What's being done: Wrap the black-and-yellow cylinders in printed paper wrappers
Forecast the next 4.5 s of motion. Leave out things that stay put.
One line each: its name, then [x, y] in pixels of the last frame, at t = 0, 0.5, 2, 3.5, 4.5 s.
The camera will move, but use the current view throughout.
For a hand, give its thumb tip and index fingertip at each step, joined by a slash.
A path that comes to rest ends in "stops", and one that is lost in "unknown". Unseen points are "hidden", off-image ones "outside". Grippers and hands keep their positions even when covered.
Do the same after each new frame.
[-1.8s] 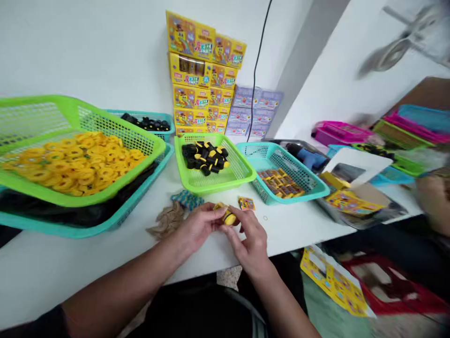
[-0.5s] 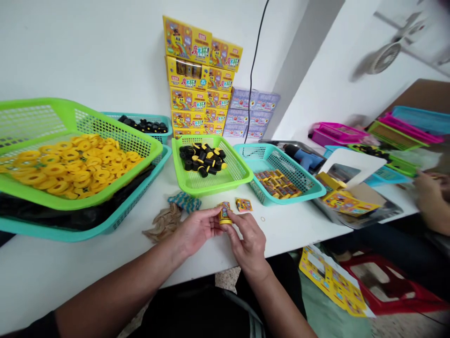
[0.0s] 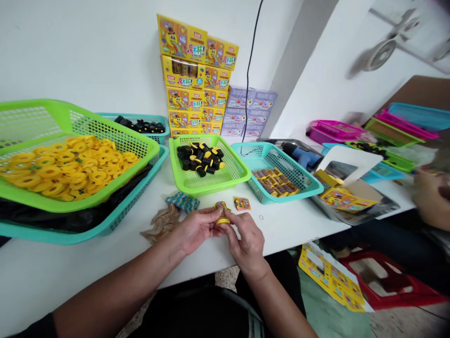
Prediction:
left hand: [224, 211]/[226, 214] [222, 208]/[220, 213] [218, 206]/[209, 214] [222, 229]/[217, 220] [225, 221]/[211, 230]
right hand: [227, 224]/[225, 211] [225, 224]/[222, 213] [277, 185]/[280, 185] [227, 209]/[228, 213] [236, 209]/[240, 215]

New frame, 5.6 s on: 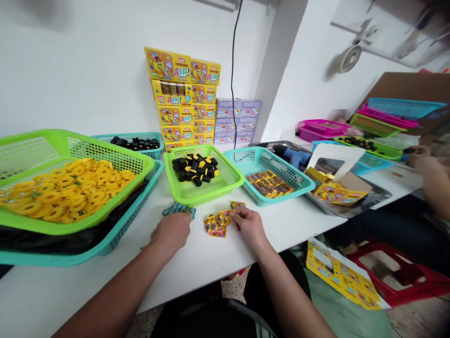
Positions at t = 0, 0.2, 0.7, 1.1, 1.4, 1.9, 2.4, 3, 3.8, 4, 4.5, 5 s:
black-and-yellow cylinder: hidden hidden hidden hidden [201, 180] [216, 216] [215, 216] [215, 221] [217, 219] [218, 221] [219, 215] [220, 218]
printed yellow wrapper: [224, 218] [225, 215] [206, 217] [207, 221] [209, 220] [212, 223] [211, 225] [212, 230] [213, 233] [215, 235] [214, 233] [212, 231]
left hand: [191, 224]/[190, 228] [202, 215]/[197, 218] [208, 211]/[202, 227] [214, 223]/[199, 229] [214, 224]/[200, 231] [219, 230]/[208, 234] [219, 227]/[213, 233] [218, 227]/[217, 233] [213, 222]/[221, 231] [217, 227]/[222, 232] stops
right hand: [230, 212]/[231, 217] [229, 209]/[232, 217] [200, 176]/[203, 179] unknown

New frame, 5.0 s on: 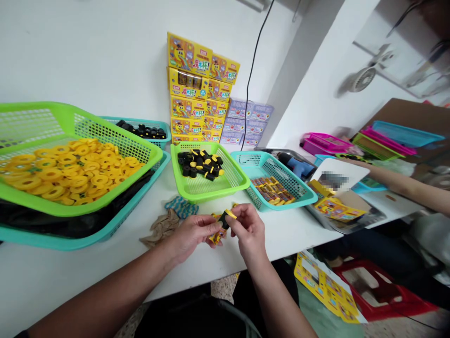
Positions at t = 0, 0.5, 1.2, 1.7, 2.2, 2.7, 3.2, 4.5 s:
black-and-yellow cylinder: [227, 219] [222, 224] [220, 223] [218, 233] [219, 225] [220, 229] [218, 219] [212, 222]
printed yellow wrapper: [217, 231] [216, 231] [215, 226] [212, 241] [214, 235] [213, 230] [212, 217] [211, 215]
left hand: [223, 224]/[224, 231] [222, 221]/[222, 227] [226, 230]/[220, 229] [221, 240]/[220, 238] [219, 223]/[221, 223] [219, 219]/[215, 225] [212, 211]/[214, 212] [211, 212]/[215, 213]
right hand: [228, 216]/[234, 214] [223, 219]/[222, 220] [221, 216]/[220, 224] [220, 226]/[215, 229] [219, 228]/[213, 213] [214, 233]/[217, 224] [216, 226]/[219, 211] [217, 227]/[213, 216]

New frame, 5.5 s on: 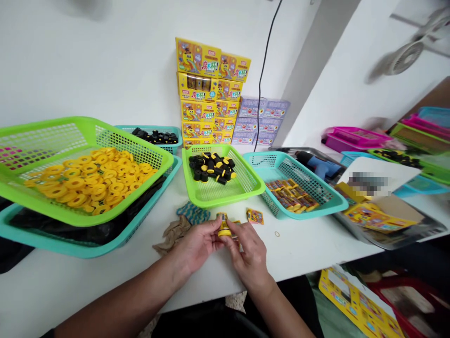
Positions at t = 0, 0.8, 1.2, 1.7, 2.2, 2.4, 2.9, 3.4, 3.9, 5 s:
black-and-yellow cylinder: [224, 229] [226, 228] [223, 231] [226, 231] [227, 232] [226, 230] [270, 169] hidden hidden hidden
printed yellow wrapper: [224, 223] [225, 222] [223, 225] [225, 226] [226, 228] [226, 228] [270, 169] hidden hidden hidden
left hand: [222, 220]/[225, 221] [223, 219]/[229, 221] [223, 222]/[226, 225] [225, 222]/[228, 226] [229, 226]/[231, 231] [230, 226]/[231, 230] [234, 233]/[227, 234] [225, 229]/[218, 239] [228, 237]/[225, 234] [215, 243]/[217, 241]
right hand: [227, 236]/[226, 223] [231, 237]/[229, 224] [230, 237]/[224, 228] [231, 235]/[227, 226] [233, 236]/[229, 235] [233, 232]/[230, 225] [263, 171]/[268, 169] [261, 160]/[264, 168] [241, 223]/[246, 227] [239, 225]/[237, 230]

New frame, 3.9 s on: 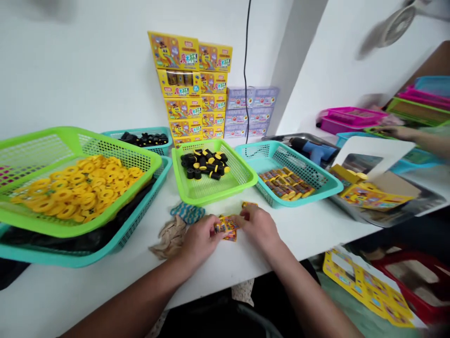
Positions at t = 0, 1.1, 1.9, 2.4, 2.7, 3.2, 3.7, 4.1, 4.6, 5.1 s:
black-and-yellow cylinder: hidden hidden hidden hidden [220, 177] [228, 223] [222, 222] [223, 223] stops
printed yellow wrapper: [226, 224] [225, 227] [216, 219] [215, 222] [216, 223] [223, 231] [215, 231] [218, 238] [222, 239] [220, 242]
left hand: [223, 232]/[220, 230] [209, 239]/[212, 237] [217, 212]/[213, 227] [220, 222]/[208, 227] [219, 226]/[209, 230] [230, 239]/[222, 238] [227, 237]/[221, 235] [224, 233]/[226, 236] [224, 233]/[229, 233] [219, 229]/[228, 237]
right hand: [235, 217]/[241, 220] [233, 219]/[232, 224] [227, 188]/[230, 193] [211, 183]/[210, 176] [211, 180]/[219, 175] [221, 223]/[234, 213] [211, 224]/[226, 214] [218, 219]/[230, 218] [217, 218]/[231, 222] [223, 215]/[233, 220]

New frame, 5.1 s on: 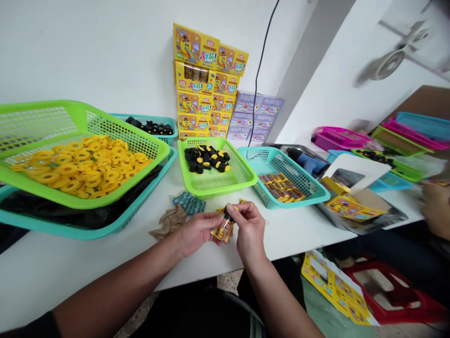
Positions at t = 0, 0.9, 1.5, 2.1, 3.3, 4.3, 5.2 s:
black-and-yellow cylinder: [228, 215] [227, 216] [222, 219] [221, 215] [218, 215] [218, 212] hidden
printed yellow wrapper: [223, 229] [223, 224] [214, 226] [216, 214] [218, 210] [216, 211] hidden
left hand: [224, 217]/[229, 226] [225, 219]/[231, 222] [222, 214]/[219, 217] [215, 206]/[215, 206] [215, 207]/[220, 208] [221, 215]/[221, 209] [219, 215]/[219, 220]
right hand: [229, 206]/[236, 211] [232, 212]/[231, 211] [220, 222]/[219, 214] [218, 222]/[220, 208] [222, 221]/[220, 207] [219, 213]/[220, 208] unknown

